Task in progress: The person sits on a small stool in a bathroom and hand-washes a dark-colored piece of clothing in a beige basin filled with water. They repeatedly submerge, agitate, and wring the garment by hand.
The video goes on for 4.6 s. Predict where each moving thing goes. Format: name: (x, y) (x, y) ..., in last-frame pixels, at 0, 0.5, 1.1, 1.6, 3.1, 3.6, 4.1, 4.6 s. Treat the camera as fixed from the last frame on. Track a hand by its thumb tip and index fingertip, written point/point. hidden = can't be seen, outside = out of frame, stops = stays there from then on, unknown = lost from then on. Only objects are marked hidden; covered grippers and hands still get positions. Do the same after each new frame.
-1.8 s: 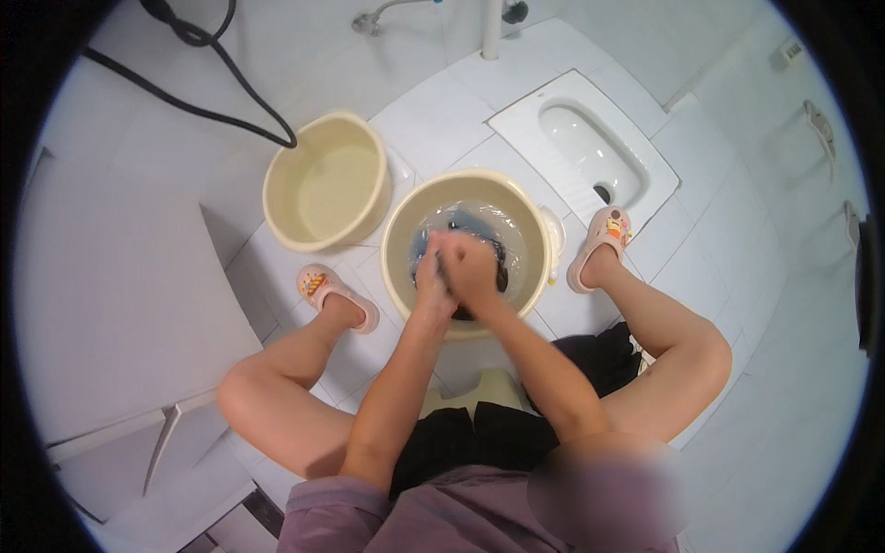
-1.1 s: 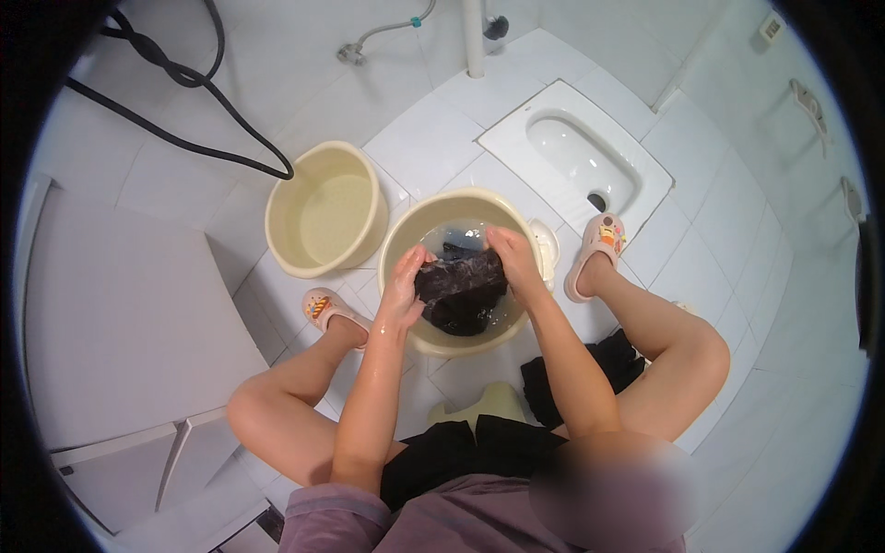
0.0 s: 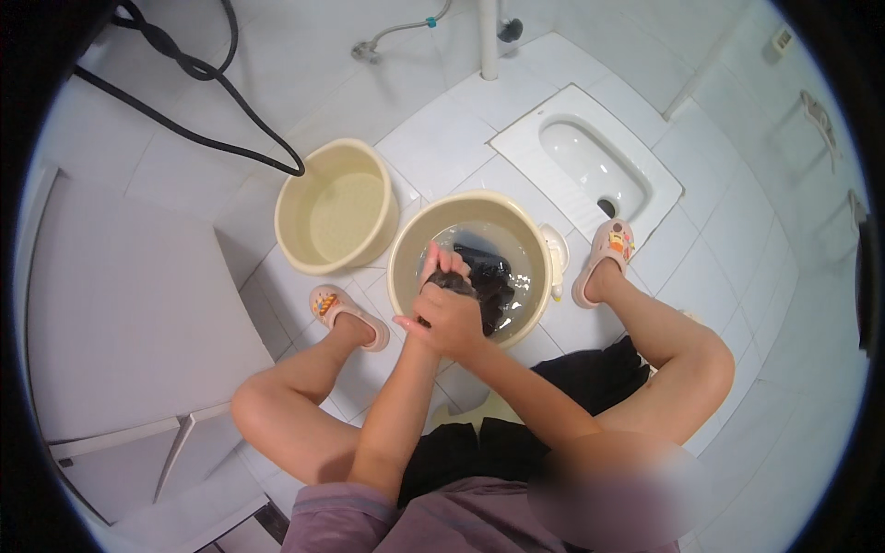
dark wet garment: (477, 286) (478, 279) (500, 281) (491, 292) (476, 276) (479, 273) (430, 238) (482, 280)
left hand: (425, 250)/(438, 264) (425, 245)/(442, 263) (426, 243)/(449, 248) (439, 242)/(464, 253) (428, 254)/(444, 258) (430, 252)/(440, 263) (357, 167)/(390, 166) (435, 243)/(443, 244)
right hand: (432, 293)/(435, 291) (435, 265)/(444, 276) (441, 253)/(452, 268) (462, 232)/(465, 245) (441, 271)/(445, 276) (445, 269)/(449, 276) (473, 281)/(443, 245) (491, 266)/(495, 252)

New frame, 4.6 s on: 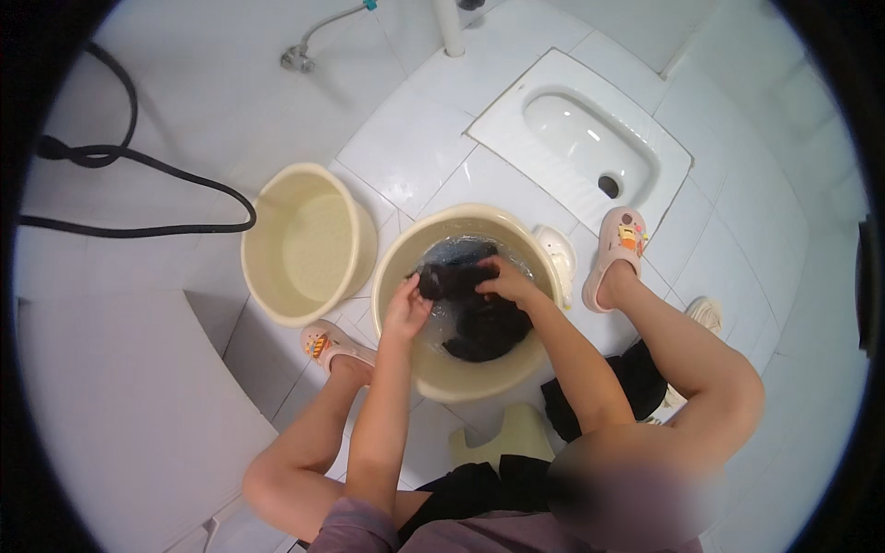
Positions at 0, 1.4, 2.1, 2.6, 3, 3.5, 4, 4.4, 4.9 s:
dark wet garment: (473, 301) (464, 312) (470, 308) (480, 302) (466, 310) (471, 302) (458, 315) (468, 314) (468, 305)
left hand: (412, 270)/(421, 266) (413, 279)/(438, 279) (423, 288)/(428, 289) (402, 275)/(432, 274) (396, 278)/(411, 279) (399, 273)/(424, 267) (402, 275)/(428, 275) (398, 284)/(415, 282) (396, 277)/(424, 277)
right hand: (481, 284)/(483, 264) (434, 267)/(444, 268) (471, 274)/(473, 252) (411, 313)/(417, 309) (457, 279)/(461, 259) (418, 341)/(410, 319) (434, 257)/(441, 263) (466, 281)/(465, 261) (396, 348)/(404, 336)

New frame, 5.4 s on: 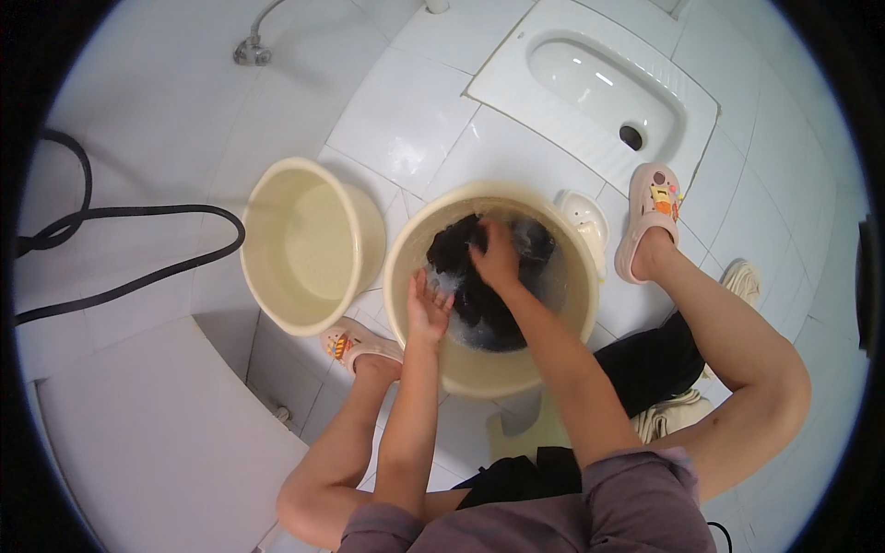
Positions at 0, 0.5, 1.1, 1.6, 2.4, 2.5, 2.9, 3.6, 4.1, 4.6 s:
dark wet garment: (478, 288) (501, 279) (484, 298) (485, 286) (501, 284) (509, 282) (493, 276) (487, 314) (487, 286) (488, 294)
left hand: (411, 274)/(428, 267) (406, 268)/(428, 258) (416, 274)/(440, 274) (475, 311)/(471, 307) (428, 276)/(459, 270) (429, 277)/(459, 270) (413, 291)/(425, 290) (417, 283)/(450, 275) (409, 274)/(439, 263) (411, 287)/(431, 279)
right hand: (474, 247)/(482, 226) (455, 282)/(449, 264) (446, 254)/(454, 258) (479, 261)/(479, 240) (432, 311)/(438, 304) (436, 294)/(444, 290) (464, 289)/(462, 277) (419, 391)/(420, 377) (465, 232)/(467, 230) (476, 264)/(470, 242)

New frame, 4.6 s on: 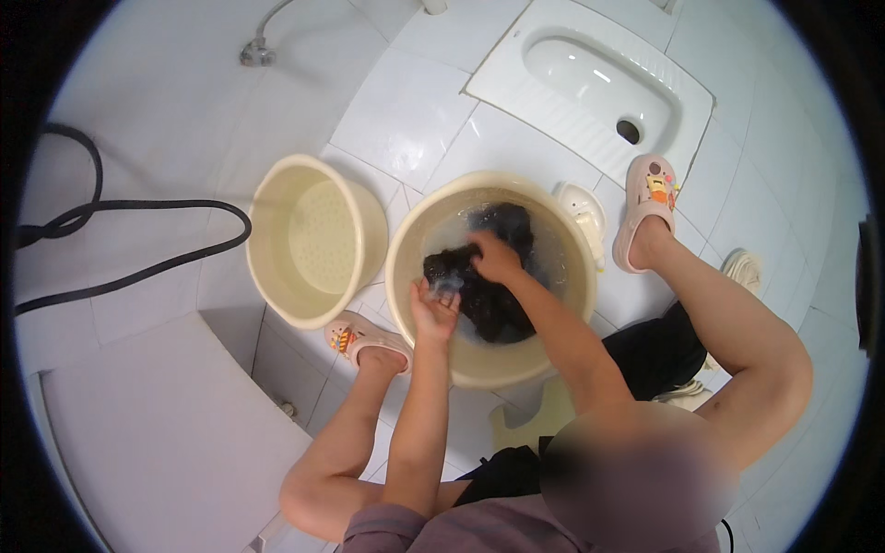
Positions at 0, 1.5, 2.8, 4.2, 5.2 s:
dark wet garment: (487, 288) (481, 283) (433, 279) (477, 295) (491, 289)
left hand: (411, 282)/(432, 274) (394, 280)/(417, 271) (523, 311)/(531, 292) (424, 253)/(455, 243) (417, 260)/(436, 256)
right hand: (475, 258)/(469, 237) (427, 344)/(414, 334) (372, 478)/(344, 387) (449, 360)/(435, 340) (496, 253)/(493, 231)

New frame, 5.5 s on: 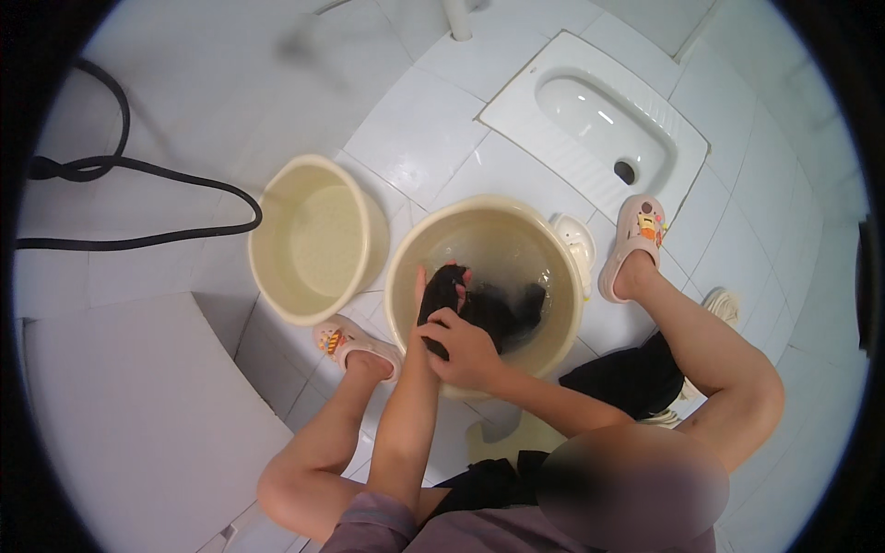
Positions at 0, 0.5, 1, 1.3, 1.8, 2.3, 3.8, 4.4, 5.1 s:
left hand: (421, 263)/(447, 264) (435, 260)/(459, 260) (415, 270)/(432, 267) (417, 266)/(446, 261) (424, 263)/(449, 265) (408, 268)/(429, 265) (411, 265)/(448, 258) (409, 268)/(429, 266) (418, 272)/(436, 280)
right hand: (432, 356)/(425, 336) (476, 247)/(483, 254) (483, 270)/(481, 255) (421, 353)/(416, 342) (496, 239)/(496, 240) (446, 297)/(439, 284) (416, 361)/(418, 352) (499, 254)/(505, 250) (404, 370)/(414, 362)

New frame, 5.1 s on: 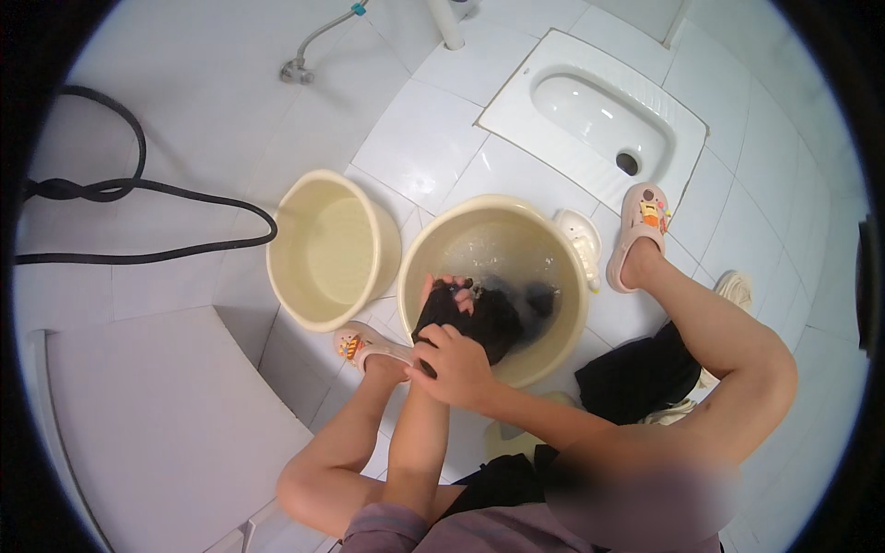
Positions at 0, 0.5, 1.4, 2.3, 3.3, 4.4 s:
dark wet garment: (473, 315) (487, 293) (489, 327) (286, 324) (285, 338) (284, 347)
left hand: (429, 275)/(446, 281) (427, 271)/(450, 270) (414, 300)/(443, 299) (37, 341)/(54, 368) (76, 361)/(90, 348) (104, 358)/(118, 368)
right hand: (416, 367)/(425, 359) (490, 250)/(497, 249) (422, 356)/(427, 345) (483, 291)/(448, 315) (515, 266)/(508, 257) (493, 320)/(491, 310)

